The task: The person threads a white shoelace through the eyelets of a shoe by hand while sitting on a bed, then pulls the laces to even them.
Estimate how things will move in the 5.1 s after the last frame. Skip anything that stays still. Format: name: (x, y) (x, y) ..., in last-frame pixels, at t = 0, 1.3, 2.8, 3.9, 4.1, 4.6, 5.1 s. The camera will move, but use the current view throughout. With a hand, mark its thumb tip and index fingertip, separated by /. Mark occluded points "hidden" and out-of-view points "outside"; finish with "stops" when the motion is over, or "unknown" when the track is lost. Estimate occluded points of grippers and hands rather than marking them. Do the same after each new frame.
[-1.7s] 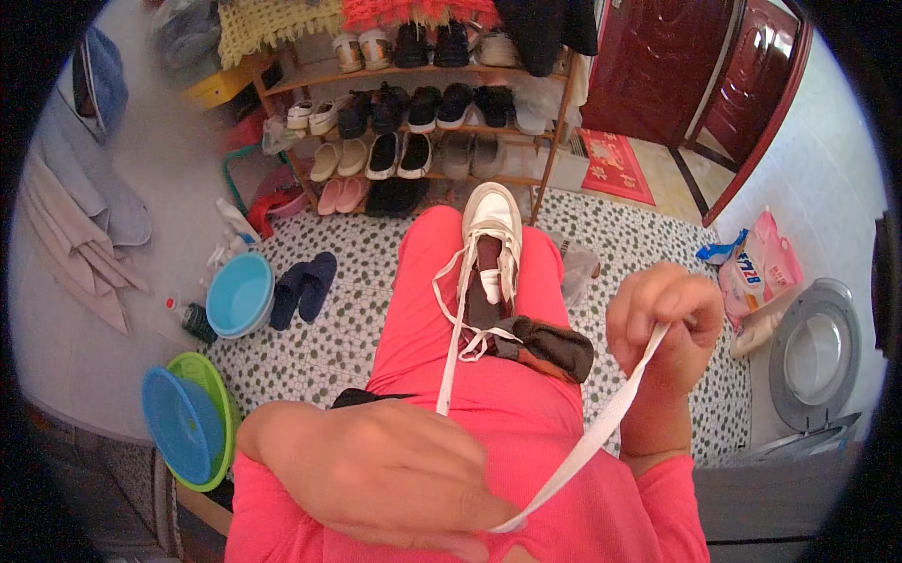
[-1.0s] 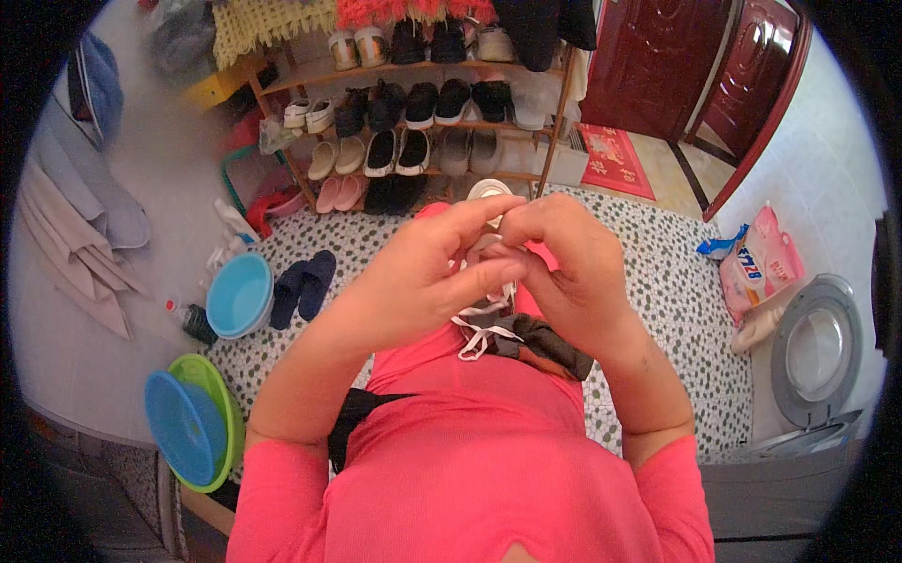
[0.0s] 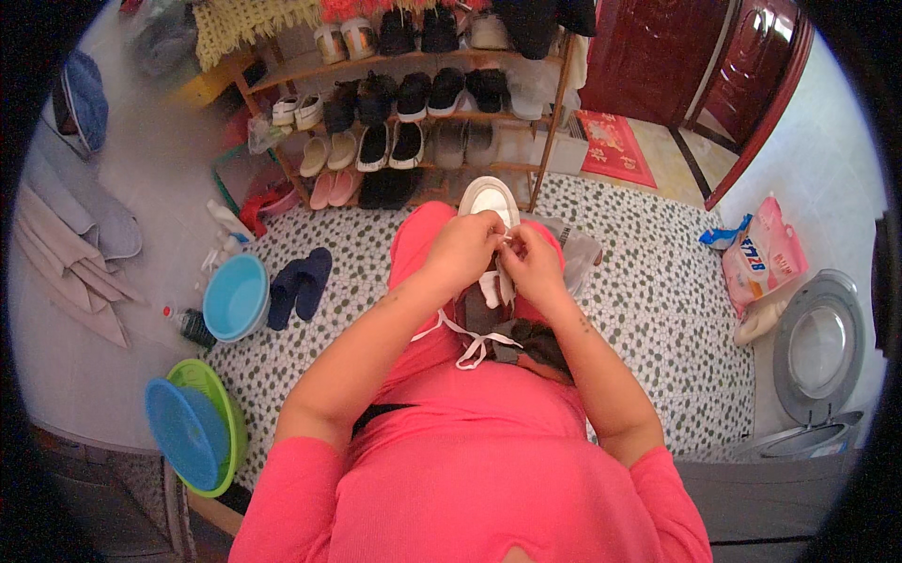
white shoelace: (458, 324) (447, 318) stops

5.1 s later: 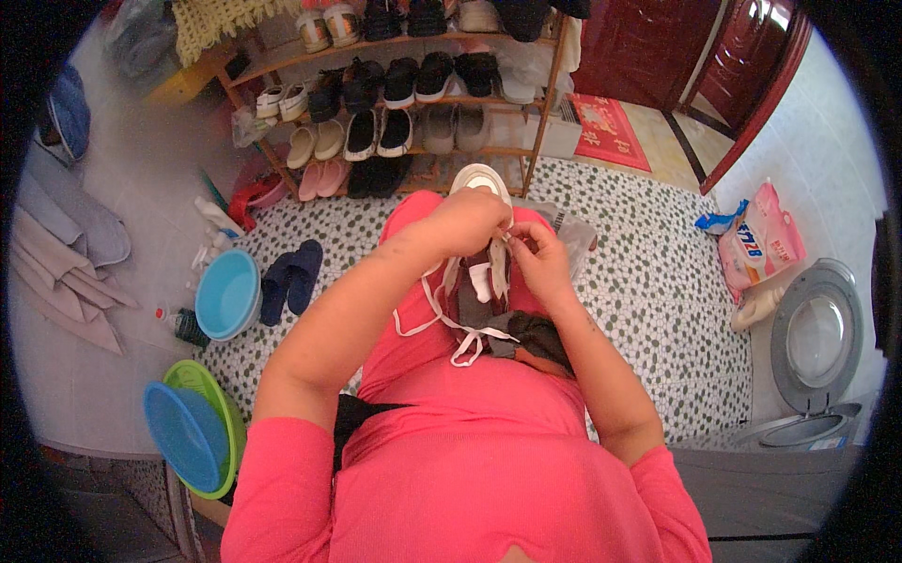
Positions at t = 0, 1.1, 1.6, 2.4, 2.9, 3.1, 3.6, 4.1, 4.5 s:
white shoelace: (437, 307) (434, 295) (438, 268) (496, 221) (497, 221) (498, 220) (496, 225) (500, 230) (495, 242)
left hand: (490, 230)/(496, 228) (485, 220)/(490, 216) (500, 206)/(494, 201) (500, 245)/(490, 235) (499, 241)/(493, 234) (496, 243)/(492, 236) (499, 244)/(491, 235) (494, 261)/(491, 258) (449, 283)/(445, 275)
right hand: (510, 242)/(510, 235) (507, 241)/(506, 225) (511, 216)/(512, 202) (509, 226)/(508, 216) (508, 225)/(508, 214) (508, 226)/(508, 214) (504, 231)/(505, 226) (515, 250)/(511, 232) (614, 349)/(590, 337)

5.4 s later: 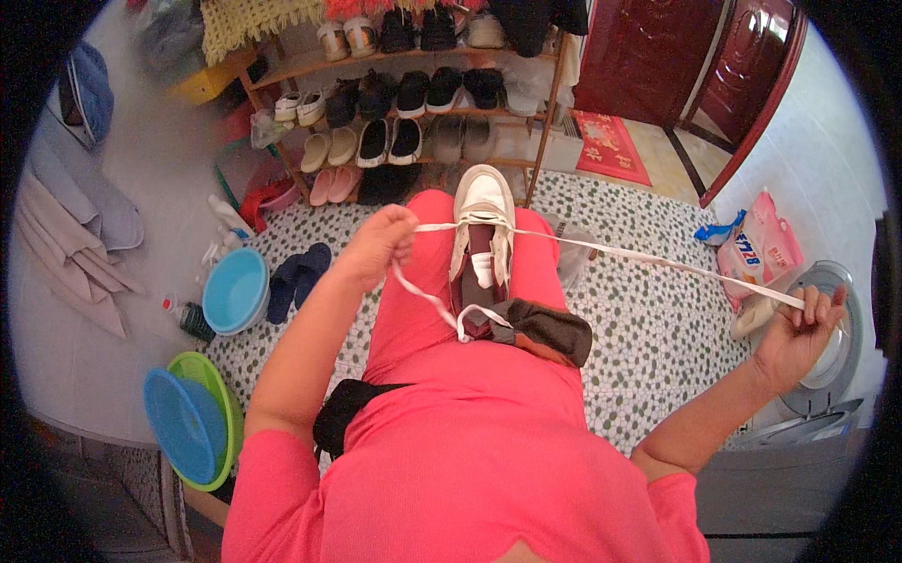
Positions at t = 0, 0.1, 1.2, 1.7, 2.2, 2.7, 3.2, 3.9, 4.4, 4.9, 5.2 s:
left hand: (413, 223)/(412, 223) (393, 216)/(393, 213) (370, 222)/(369, 194) (469, 239)/(458, 229) (470, 245)/(463, 236) (459, 249)/(450, 249) (446, 246)/(442, 244) (469, 265)/(466, 251) (423, 229)/(418, 211) (469, 255)/(454, 236) (456, 254)/(453, 236)
right hand: (840, 316)/(838, 285) (834, 307)/(829, 276) (565, 237)/(556, 226) (494, 228)/(496, 223) (498, 228)/(498, 221) (502, 252)/(509, 248) (520, 242)/(528, 242) (527, 243)/(522, 229) (518, 238)/(511, 238) (483, 246)/(484, 242) (486, 246)/(486, 242)

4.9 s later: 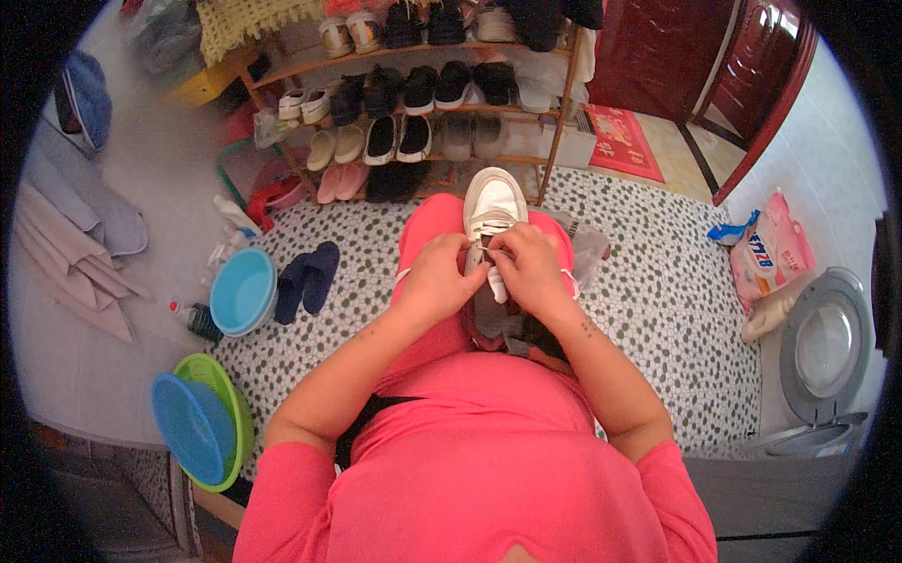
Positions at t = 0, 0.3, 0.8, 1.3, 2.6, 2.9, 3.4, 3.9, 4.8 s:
white shoelace: (492, 228) (490, 228) (482, 233) (464, 242) (458, 250) (468, 246) (472, 256) (491, 277) (492, 262)
left hand: (481, 263)/(465, 243) (467, 261)/(464, 242) (470, 253)/(470, 244) (421, 220)/(421, 219) (398, 248)/(398, 237) (448, 262)/(455, 239) (339, 331)/(294, 203) (406, 252)/(440, 242) (511, 318)/(503, 308)
right hand: (496, 254)/(496, 249) (499, 254)/(499, 249) (484, 250)/(484, 246) (499, 233)/(495, 216) (500, 216)/(494, 207) (534, 223)/(527, 215) (493, 266)/(512, 231) (523, 264)/(522, 236) (521, 297)/(510, 276)

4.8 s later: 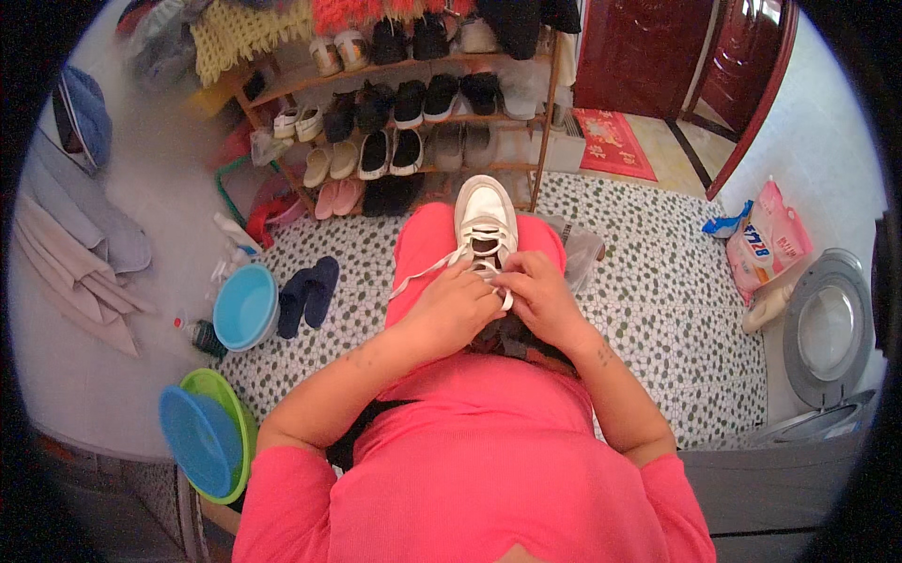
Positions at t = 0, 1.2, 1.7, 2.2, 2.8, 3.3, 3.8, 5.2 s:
white shoelace: (479, 265) (470, 316) (461, 314) (505, 252) (505, 251) (504, 250) (505, 248) (525, 251)
left hand: (500, 318)/(492, 308) (501, 266)/(498, 259) (465, 270)/(464, 267) (499, 259)/(494, 257) (499, 258)/(492, 257) (501, 255)/(496, 251) (500, 256)/(497, 251) (447, 252)/(447, 248)
right hand: (510, 297)/(498, 277) (493, 272)/(511, 252) (520, 265)/(522, 258) (520, 265)/(516, 255) (519, 265)/(515, 253) (515, 251)/(512, 256) (512, 243)/(512, 249) (723, 271)/(714, 263)

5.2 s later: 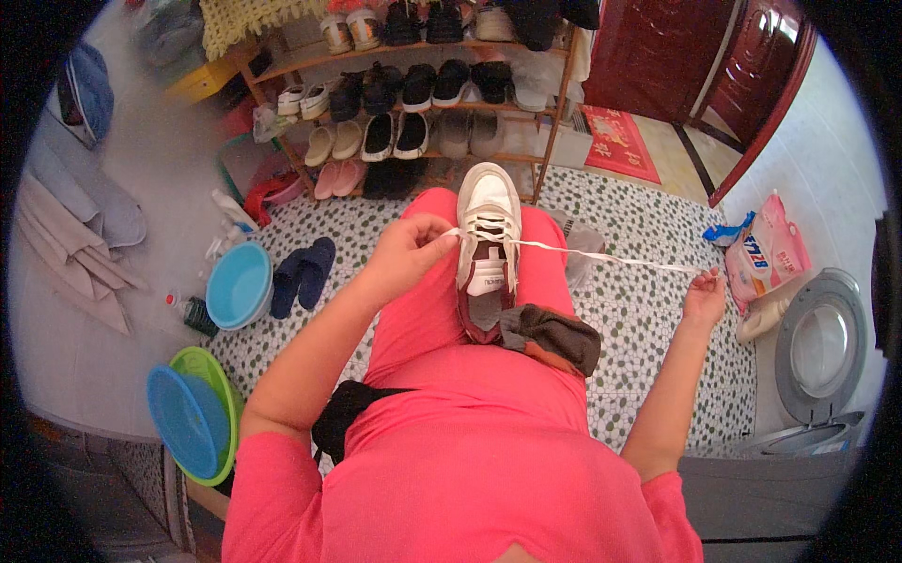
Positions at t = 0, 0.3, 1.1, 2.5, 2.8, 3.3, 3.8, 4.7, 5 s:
white shoelace: (528, 243) (521, 245) (469, 238) (457, 241) (447, 241) (371, 260) (409, 253) (445, 237) (433, 264)
left hand: (451, 240)/(451, 236) (474, 276)/(475, 248) (449, 268)/(455, 256) (451, 251)/(452, 250) (401, 233)/(395, 228) (226, 244)/(233, 241) (401, 245)/(420, 244) (150, 184)/(161, 159) (316, 181)/(325, 159)
right hand: (723, 279)/(715, 270) (649, 225)/(651, 225) (477, 268)/(481, 249) (464, 258)/(467, 255) (478, 251)/(478, 239) (449, 246)/(445, 234) (419, 252)/(408, 236) (533, 240)/(535, 219) (483, 279)/(502, 237)

